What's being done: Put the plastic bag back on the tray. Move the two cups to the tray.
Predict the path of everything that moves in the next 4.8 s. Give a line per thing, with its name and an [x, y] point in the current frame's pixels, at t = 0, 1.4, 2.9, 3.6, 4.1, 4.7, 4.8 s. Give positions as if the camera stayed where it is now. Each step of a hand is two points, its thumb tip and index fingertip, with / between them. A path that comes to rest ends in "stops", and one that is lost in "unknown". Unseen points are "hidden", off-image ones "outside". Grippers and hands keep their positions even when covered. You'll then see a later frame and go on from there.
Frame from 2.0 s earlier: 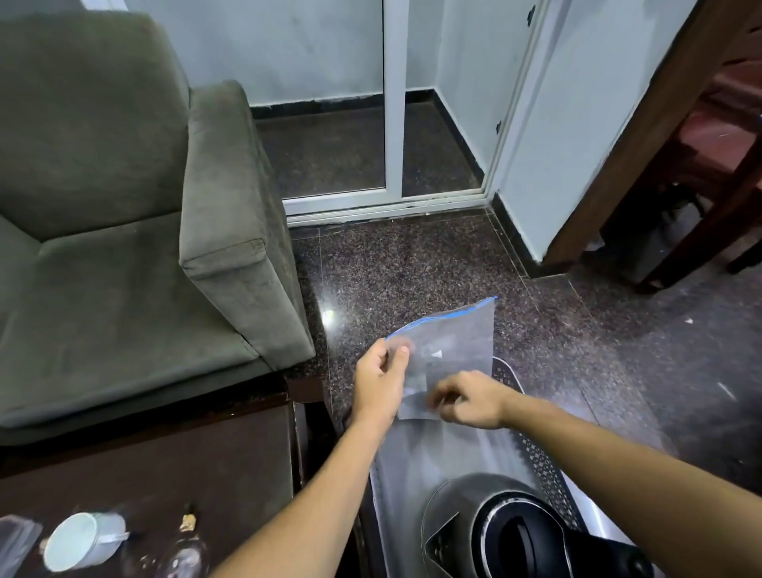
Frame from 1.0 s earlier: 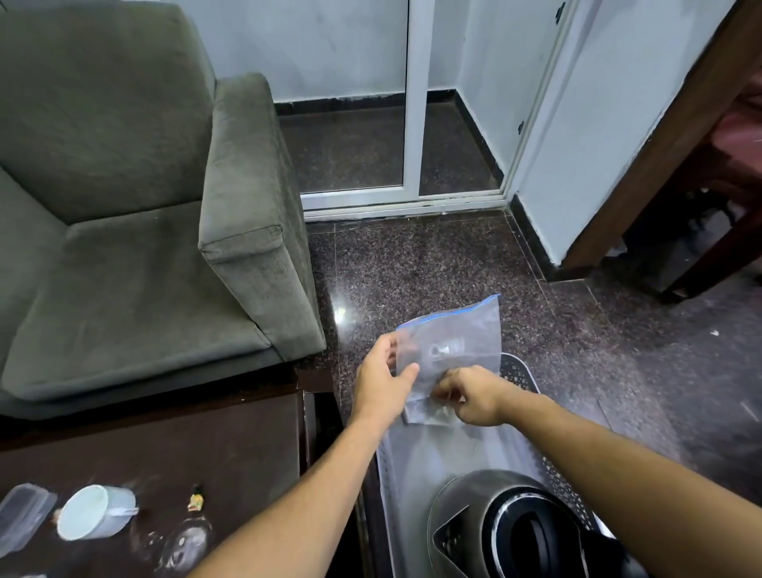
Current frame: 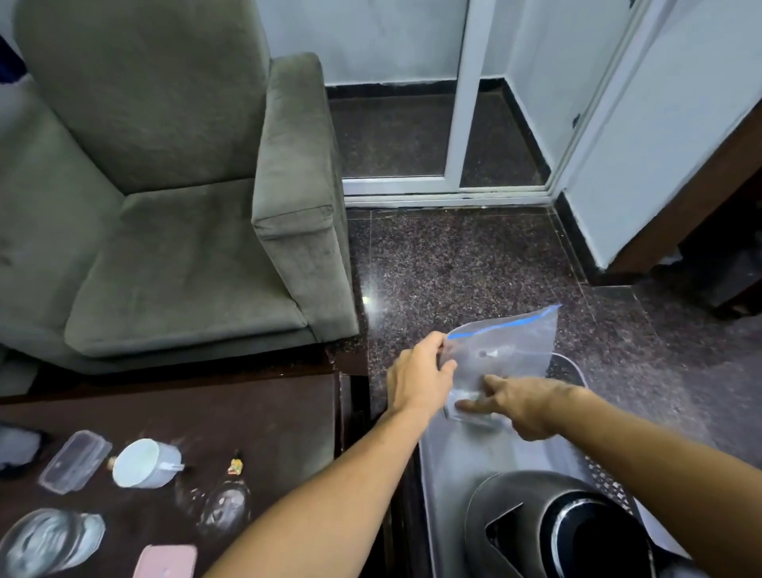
white cup: [146, 464] [73, 484] [97, 445] [458, 333] [583, 405] [573, 436] [571, 437]
white cup: hidden outside outside [271, 351] [505, 380] [545, 386] [551, 387]
left hand: [453, 362]/[445, 349] outside/[0, 452] outside [286, 375]/[251, 342] [512, 410]/[494, 371] [551, 407]/[538, 373] [556, 405]/[544, 374]
right hand: [514, 417]/[456, 403] [65, 470]/[76, 455] [77, 470]/[115, 429] [442, 377]/[499, 328] [565, 441]/[603, 404] [564, 458]/[596, 427] [565, 458]/[593, 430]

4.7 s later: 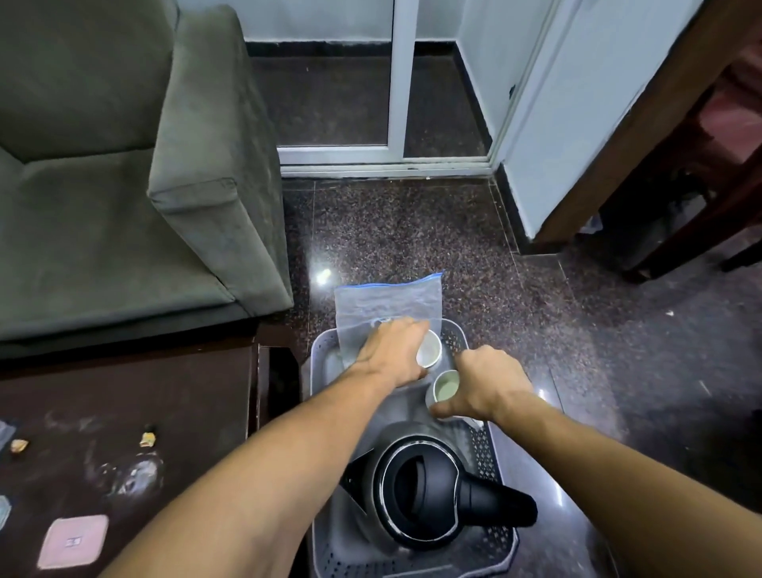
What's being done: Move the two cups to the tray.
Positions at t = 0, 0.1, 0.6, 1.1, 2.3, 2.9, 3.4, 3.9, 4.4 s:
white cup: [445, 391] [444, 392] [439, 394] [444, 404] [444, 404] [444, 404] [444, 404] [436, 399] [443, 410]
left hand: [429, 367]/[422, 337] [434, 365]/[428, 338] [432, 365]/[441, 328] [401, 360]/[411, 319] [409, 388]/[399, 370] [422, 409]/[397, 391] [424, 416]/[397, 394] [397, 396]/[405, 385] [393, 398]/[402, 385]
right hand: [431, 410]/[466, 382] [434, 410]/[463, 385] [418, 419]/[445, 377] [425, 360]/[445, 335] [409, 360]/[446, 338] [419, 340]/[454, 344] [406, 362]/[443, 351] [420, 415]/[452, 381] [409, 420]/[446, 383]

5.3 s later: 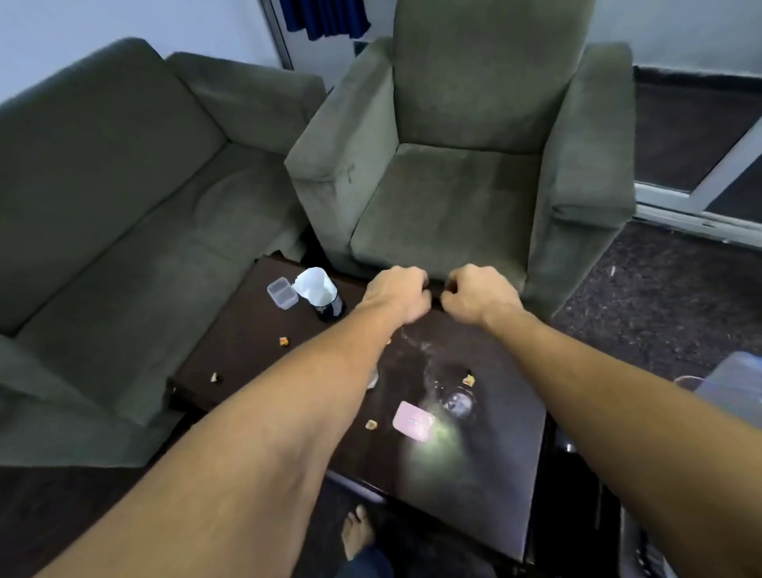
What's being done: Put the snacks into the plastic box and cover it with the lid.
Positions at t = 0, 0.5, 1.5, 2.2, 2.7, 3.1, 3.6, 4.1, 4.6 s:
small wrapped candy: [469, 380] hidden hidden [419, 336] [371, 319] [359, 336] stops
small wrapped candy: [388, 341] hidden hidden hidden hidden [358, 326] stops
small wrapped candy: [371, 424] [371, 424] [371, 424] [371, 424] [371, 424] [371, 424] [371, 424] [378, 419] [375, 320]
left hand: [428, 292]/[426, 286] [388, 331]/[393, 328] [383, 334]/[393, 338] [386, 320]/[393, 319] [354, 316]/[360, 316] [349, 320]/[352, 319] [325, 371]/[330, 369] [319, 376]/[325, 373] [346, 329]/[348, 325]
right hand: [448, 295]/[445, 293] [420, 340]/[426, 339] [456, 373]/[464, 359] [415, 337]/[422, 330] [366, 317]/[371, 312] [377, 317]/[378, 319] [381, 405]/[382, 403] [375, 418]/[384, 410] [369, 320]/[373, 319]

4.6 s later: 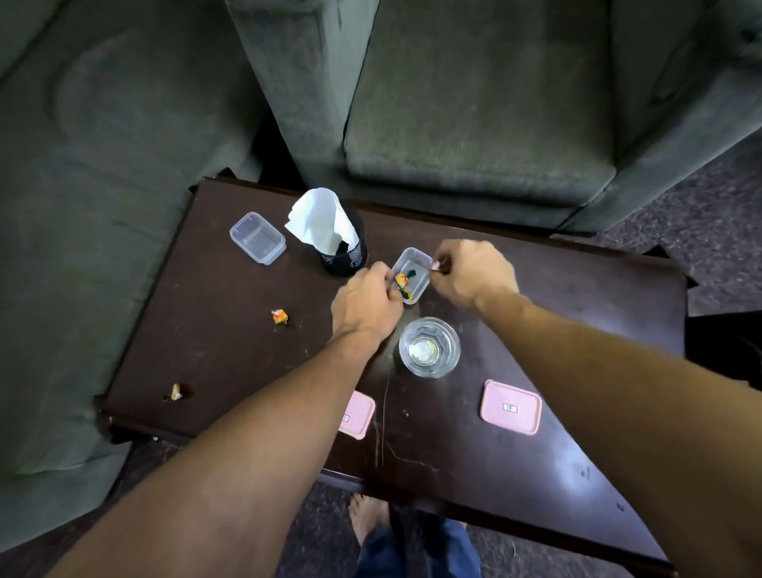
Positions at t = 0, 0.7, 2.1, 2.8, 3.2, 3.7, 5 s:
small clear plastic box: [411, 275] [421, 277] [450, 308] [461, 311] [464, 310] hidden [478, 312]
pink lid: [511, 408] [511, 408] [463, 298] [470, 301] [468, 300] hidden [481, 305]
small wrapped candy: [437, 266] [422, 276] hidden hidden hidden hidden hidden
left hand: [392, 287]/[390, 279] [394, 280]/[400, 270] [452, 291]/[456, 287] [461, 296]/[461, 292] [466, 293]/[459, 290] [395, 256]/[398, 255] [179, 386]/[185, 361]
right hand: [434, 269]/[436, 266] [477, 375]/[486, 351] [457, 325]/[463, 280] [469, 323]/[476, 275] [471, 320]/[478, 275] [407, 262]/[409, 247] [265, 310]/[281, 300]

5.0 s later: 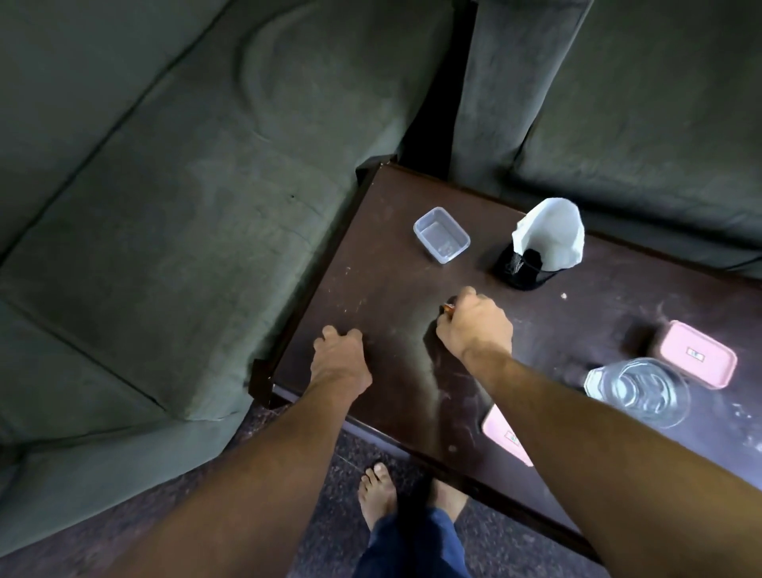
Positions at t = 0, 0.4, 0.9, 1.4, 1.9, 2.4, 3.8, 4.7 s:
small clear plastic box: [442, 235] [442, 235] [441, 234] [445, 239] [442, 237] [442, 237] [433, 243] [491, 300]
pink lid: [506, 435] [506, 435] [506, 435] [506, 435] [494, 426] [463, 333] [435, 238] [491, 293]
small orange wrapped candy: [448, 307] [442, 277] [443, 260] [444, 244] [444, 244] [444, 244] hidden hidden
left hand: [354, 371]/[356, 346] [376, 331]/[376, 321] [417, 213]/[440, 203] [423, 206]/[440, 197] [426, 245]/[427, 237] [418, 246]/[421, 236] [426, 224]/[423, 220] [475, 288]/[475, 293]
right hand: [449, 312]/[463, 304] [443, 282]/[452, 271] [451, 237]/[462, 237] [469, 300]/[478, 304] [489, 457]/[505, 393] [454, 362]/[486, 318] [428, 245]/[451, 217] [537, 306]/[526, 305]

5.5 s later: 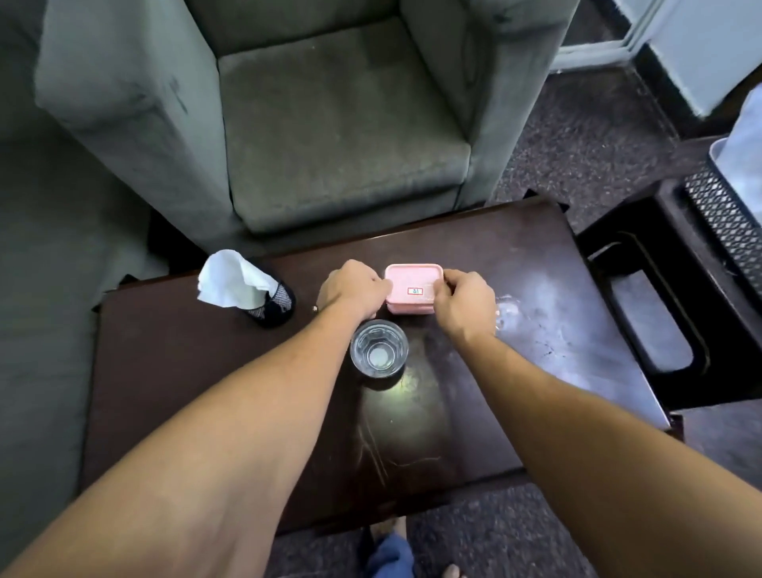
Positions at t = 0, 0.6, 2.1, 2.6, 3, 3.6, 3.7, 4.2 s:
small clear plastic box: [412, 307] [411, 307] outside outside outside outside outside hidden
small clear plastic box: [412, 297] [412, 294] outside outside outside outside outside hidden
pink lid: [413, 286] [413, 286] outside outside outside outside outside hidden
left hand: [385, 284]/[384, 301] [394, 288]/[373, 280] outside [755, 192]/[749, 196] outside/[756, 191] outside/[737, 175] outside/[740, 163] [648, 107]/[628, 105]
right hand: [442, 279]/[433, 281] [433, 285]/[428, 283] outside outside outside outside outside [664, 87]/[664, 103]

